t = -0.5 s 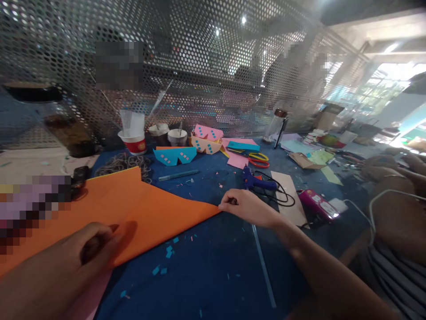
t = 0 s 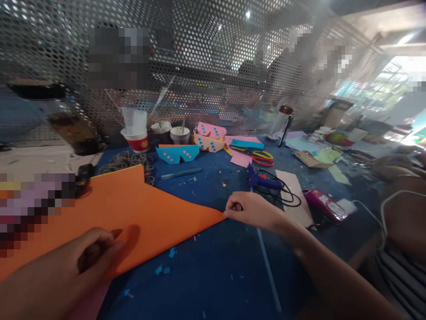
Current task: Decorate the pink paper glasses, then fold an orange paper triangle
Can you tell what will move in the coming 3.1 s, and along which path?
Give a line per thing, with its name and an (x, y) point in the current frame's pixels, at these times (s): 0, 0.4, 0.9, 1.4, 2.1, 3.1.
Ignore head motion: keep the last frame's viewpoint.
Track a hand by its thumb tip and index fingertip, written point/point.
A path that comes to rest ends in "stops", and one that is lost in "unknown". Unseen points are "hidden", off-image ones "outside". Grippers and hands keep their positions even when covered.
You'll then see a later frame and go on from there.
orange paper sheet: (123, 217) (117, 213) stops

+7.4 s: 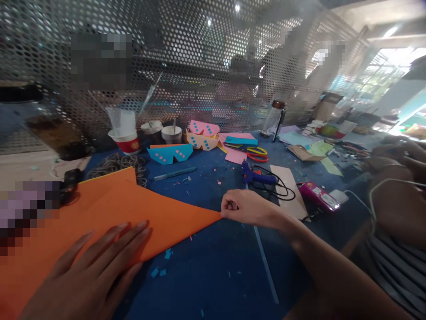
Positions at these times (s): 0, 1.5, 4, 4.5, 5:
orange paper sheet: (116, 212) (116, 211) (114, 210) (110, 211) (105, 213)
right hand: (226, 212)/(225, 215) (220, 205)/(223, 212) (220, 209)/(218, 205) (221, 209)/(217, 207) (223, 213)/(218, 211)

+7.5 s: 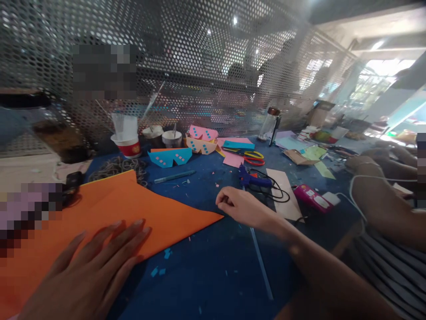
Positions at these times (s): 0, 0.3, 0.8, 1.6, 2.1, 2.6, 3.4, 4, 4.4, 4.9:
orange paper sheet: hidden (114, 210) (106, 215) (104, 215) (104, 214) (105, 213) (105, 214) (105, 214) (107, 214) (109, 213)
right hand: (221, 206)/(217, 207) (205, 218)/(203, 222) (177, 256)/(170, 250) (156, 270)/(150, 264) (155, 286)/(154, 263) (163, 249)/(162, 249) (184, 240)/(177, 236) (196, 234)/(190, 228) (215, 224)/(205, 220) (229, 218)/(213, 217)

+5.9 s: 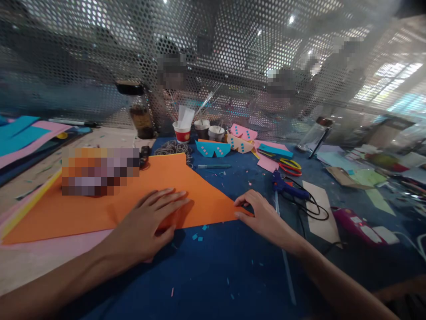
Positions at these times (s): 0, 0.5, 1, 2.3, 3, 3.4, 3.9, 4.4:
left hand: (171, 223)/(188, 200) (174, 223)/(183, 197) (152, 225)/(176, 195) (142, 227)/(157, 197) (162, 226)/(165, 212) (162, 226)/(167, 211) (159, 237)/(168, 214) (157, 246)/(169, 212)
right hand: (238, 212)/(235, 208) (239, 212)/(235, 208) (239, 212)/(236, 208) (240, 208)/(236, 206) (240, 207)/(235, 208) (239, 207)/(235, 209) (240, 207)/(234, 210) (241, 202)/(235, 208)

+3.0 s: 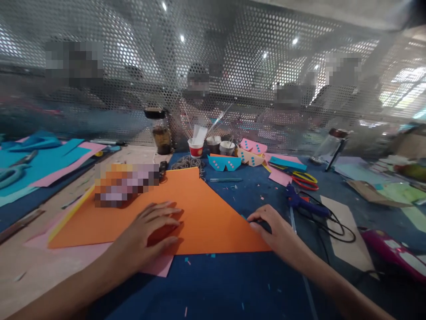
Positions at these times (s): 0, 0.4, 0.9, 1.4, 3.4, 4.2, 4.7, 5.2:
orange paper sheet: (178, 197) (181, 200) (179, 197) (180, 197) (184, 201) (187, 197) stops
left hand: (177, 238)/(180, 224) (178, 238)/(182, 223) (174, 249)/(183, 226) (172, 259)/(184, 224) unknown
right hand: (254, 222)/(249, 223) (253, 222)/(248, 224) (253, 222)/(247, 226) (254, 217)/(248, 223) (250, 230)/(249, 230) (262, 231)/(260, 230) (259, 230)/(255, 224) (259, 232)/(256, 224)

